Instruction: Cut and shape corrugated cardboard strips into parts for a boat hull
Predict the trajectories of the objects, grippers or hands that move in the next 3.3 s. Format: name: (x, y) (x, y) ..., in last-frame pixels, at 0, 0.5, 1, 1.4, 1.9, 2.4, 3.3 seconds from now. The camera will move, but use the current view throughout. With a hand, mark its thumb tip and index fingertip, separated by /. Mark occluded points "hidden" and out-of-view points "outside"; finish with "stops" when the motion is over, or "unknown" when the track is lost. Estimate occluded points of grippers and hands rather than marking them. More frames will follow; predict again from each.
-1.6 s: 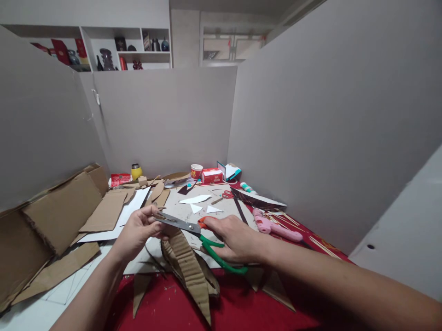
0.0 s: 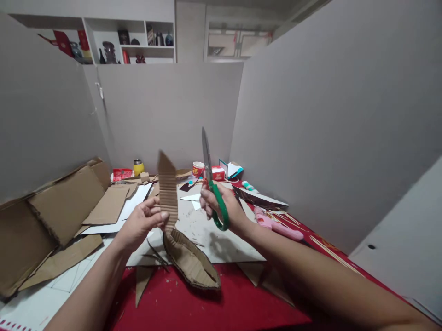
green-handled scissors: (211, 184) (204, 219) (200, 222) (200, 225) (200, 227) (198, 227) (199, 191)
pointed corrugated cardboard strip: (168, 191) (130, 190) (131, 196) (131, 197) (133, 196) (138, 199) (178, 236)
left hand: (171, 219)/(170, 210) (155, 200)/(152, 195) (160, 203)/(160, 197) (160, 204)/(162, 198) (159, 202)/(159, 199) (163, 204)/(163, 201) (190, 245)/(189, 238)
right hand: (198, 190)/(203, 193) (198, 234)/(203, 221) (194, 238)/(200, 219) (193, 237)/(201, 228) (193, 238)/(204, 234) (192, 239)/(200, 231) (181, 212)/(191, 204)

